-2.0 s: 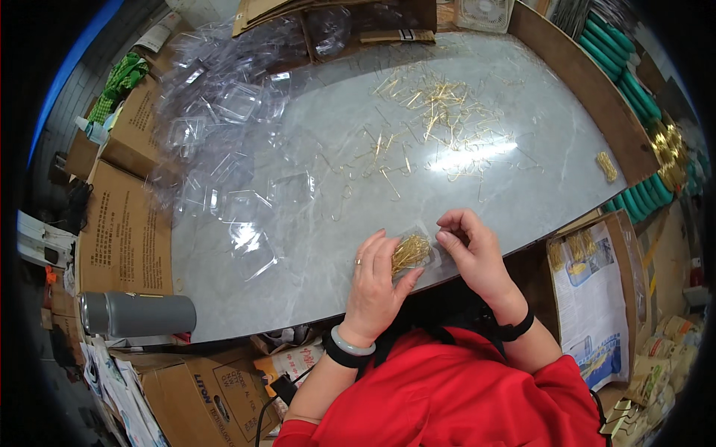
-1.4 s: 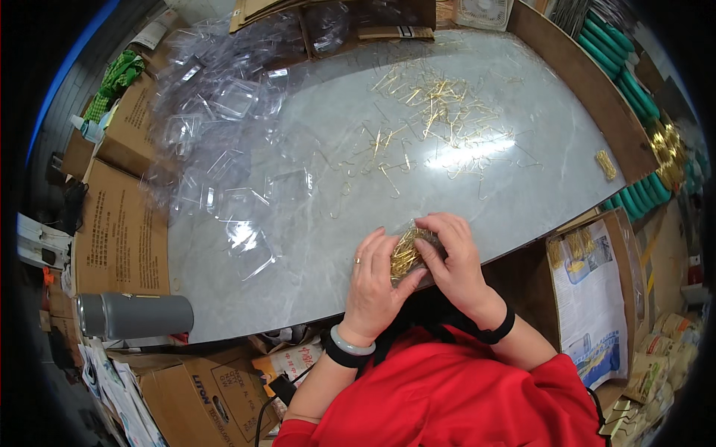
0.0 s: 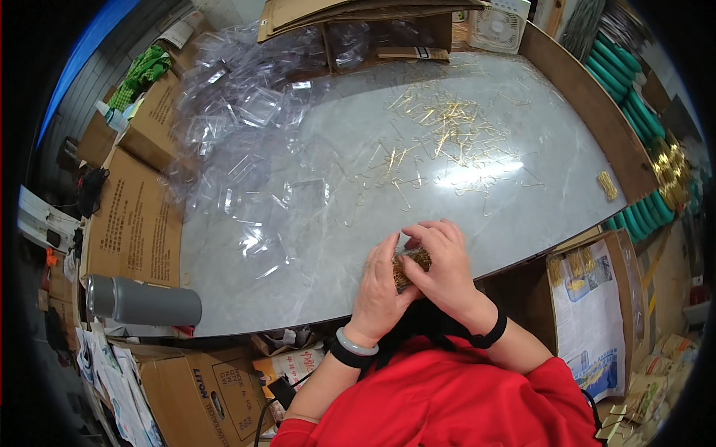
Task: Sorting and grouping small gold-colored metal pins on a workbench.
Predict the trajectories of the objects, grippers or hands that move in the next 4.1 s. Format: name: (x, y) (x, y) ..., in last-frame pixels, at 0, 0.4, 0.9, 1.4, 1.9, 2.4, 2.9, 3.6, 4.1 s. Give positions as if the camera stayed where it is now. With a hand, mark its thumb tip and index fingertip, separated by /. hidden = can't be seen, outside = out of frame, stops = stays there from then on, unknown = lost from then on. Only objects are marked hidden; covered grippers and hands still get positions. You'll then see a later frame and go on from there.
left hand: (418, 280)/(395, 234) (419, 281)/(390, 232) (423, 280)/(396, 232) (422, 276)/(405, 236) (404, 276)/(375, 251) (425, 279)/(391, 242) (418, 281)/(389, 247) stops
right hand: (404, 259)/(407, 234) (402, 258)/(397, 241) (435, 247)/(430, 235) (427, 256)/(424, 222) (443, 260)/(446, 248) (439, 250)/(441, 245) (432, 262)/(428, 254) (423, 249)/(423, 239) (420, 260)/(416, 244)

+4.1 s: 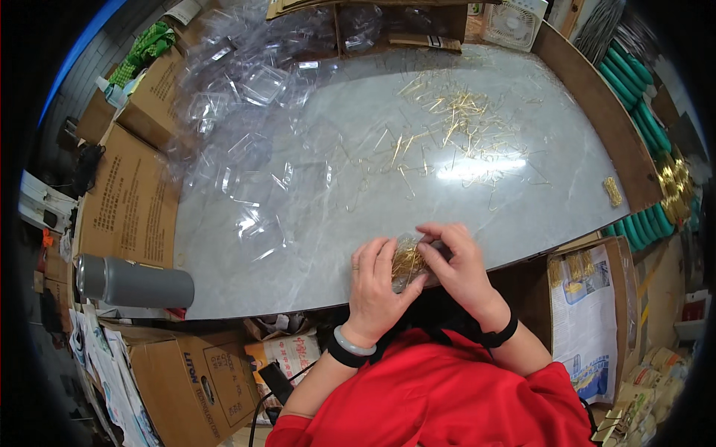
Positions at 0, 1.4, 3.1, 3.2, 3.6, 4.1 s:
clear plastic box of gold pins: (408, 260) (400, 255) (381, 267) (382, 268) (406, 261) (399, 250)
left hand: (416, 274)/(393, 239) (404, 269)/(385, 237) (351, 280)/(365, 228) (349, 280)/(365, 228) (352, 297)/(359, 229) (401, 270)/(380, 232)
right hand: (422, 251)/(419, 234) (420, 254)/(419, 229) (387, 296)/(393, 245) (386, 297)/(392, 244) (398, 280)/(405, 235) (402, 276)/(405, 222)

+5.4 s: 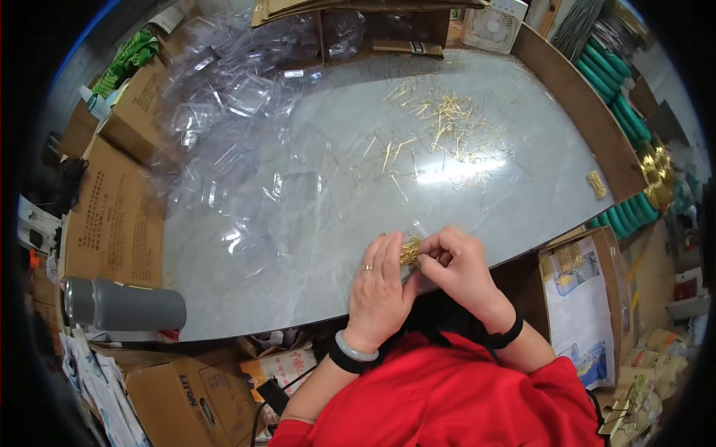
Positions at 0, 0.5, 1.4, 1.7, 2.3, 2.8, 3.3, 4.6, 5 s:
clear plastic box of gold pins: (411, 251) (404, 258) (374, 255) (376, 252) (370, 253) (374, 257) (374, 250) (376, 253) (370, 256)
left hand: (415, 273)/(396, 233) (410, 281)/(391, 237) (394, 265)/(364, 227) (384, 261)/(363, 223) (373, 255)/(360, 225) (390, 265)/(364, 232) (380, 257)/(364, 227) (376, 260)/(367, 228) (381, 267)/(357, 224)
right hand: (423, 256)/(425, 250) (410, 270)/(406, 258) (382, 249)/(381, 242) (392, 240)/(391, 233) (383, 252)/(384, 220) (390, 245)/(392, 219) (387, 236)/(388, 222) (386, 249)/(384, 227) (381, 244)/(384, 215)

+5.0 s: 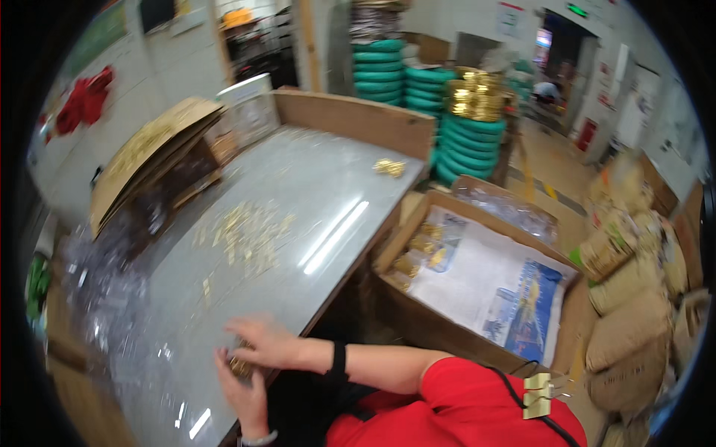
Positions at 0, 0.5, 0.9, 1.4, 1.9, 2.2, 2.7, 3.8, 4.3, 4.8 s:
clear plastic box of gold pins: (239, 364) (210, 364) (198, 360) (192, 365) (199, 367) (199, 365) (201, 363) (201, 366) (173, 375) (166, 372)
bunch of loose gold pins: (207, 289) (207, 289) (207, 289) (207, 289) (207, 289) (207, 289) (207, 289) (236, 280) (268, 310) (258, 329)
left hand: (254, 367)/(217, 348) (273, 364)/(236, 347) (273, 367)/(234, 348) (264, 373)/(222, 349) (231, 376)/(219, 351) (236, 371)/(222, 353) (238, 369)/(224, 353) (271, 369)/(252, 353) (238, 379)/(209, 361) (280, 359)/(238, 345)
right hand: (240, 352)/(228, 331) (267, 329)/(256, 320) (261, 348)/(244, 330) (263, 353)/(241, 337) (263, 372)/(241, 346) (261, 365)/(242, 340) (260, 368)/(242, 338) (226, 305)/(216, 280) (275, 341)/(254, 311) (269, 339)/(248, 318)

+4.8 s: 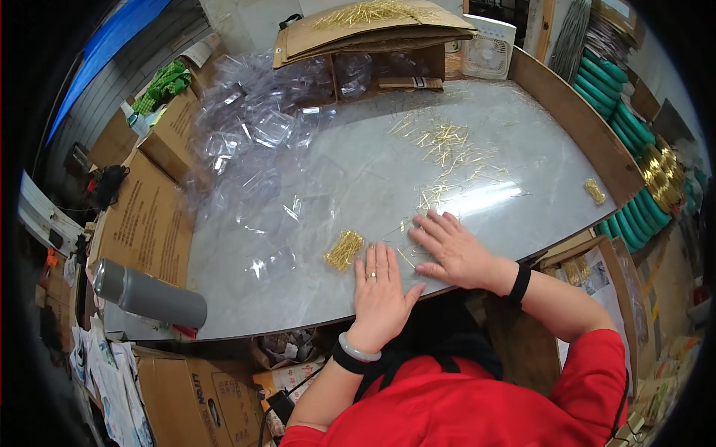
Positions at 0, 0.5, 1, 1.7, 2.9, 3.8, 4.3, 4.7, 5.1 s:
bunch of loose gold pins: (418, 246) (414, 242) (408, 259) (403, 264) (411, 269) (406, 268) (398, 270) (391, 272) (397, 265)
left hand: (418, 285)/(388, 248) (391, 286)/(373, 247) (393, 289)/(364, 244) (405, 277)/(394, 248) (404, 280)/(399, 247) (399, 275)/(392, 240) (398, 277)/(395, 245) (392, 286)/(376, 234) (388, 293)/(382, 250)
right hand: (422, 261)/(415, 230) (417, 256)/(420, 224) (435, 267)/(428, 246) (420, 265)/(408, 248) (441, 239)/(427, 224) (413, 286)/(401, 244) (407, 273)/(399, 234) (406, 282)/(394, 256) (412, 276)/(402, 249)

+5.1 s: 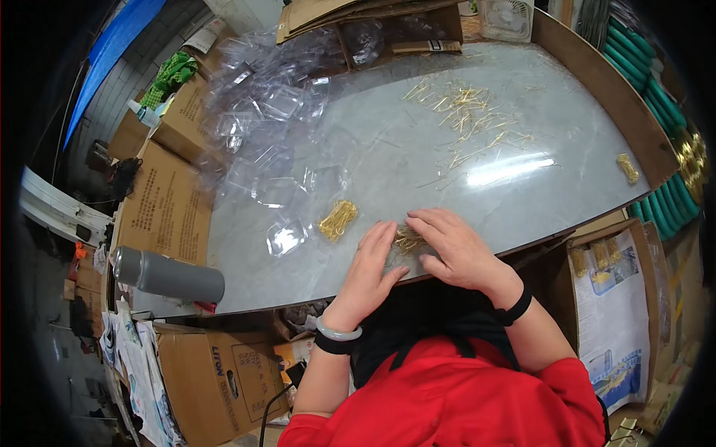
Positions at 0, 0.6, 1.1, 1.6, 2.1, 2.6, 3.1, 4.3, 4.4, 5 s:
bunch of loose gold pins: (408, 239) (408, 244) (418, 244) (432, 240) (429, 239) (425, 235) (422, 237) (414, 250) stops
left hand: (401, 268)/(394, 223) (393, 268)/(379, 245) (399, 267)/(385, 234) (419, 258)/(413, 218) (422, 256)/(419, 222) (417, 249)/(414, 222) (416, 249)/(412, 227) (414, 261)/(410, 225) (413, 263)/(409, 226) (399, 261)/(391, 228)
right hand: (425, 251)/(413, 222) (419, 260)/(405, 231) (421, 252)/(416, 226) (448, 249)/(436, 216) (442, 251)/(439, 196) (456, 253)/(452, 239) (445, 250)/(443, 211) (425, 244)/(415, 219) (425, 245)/(414, 221) (431, 258)/(420, 237)

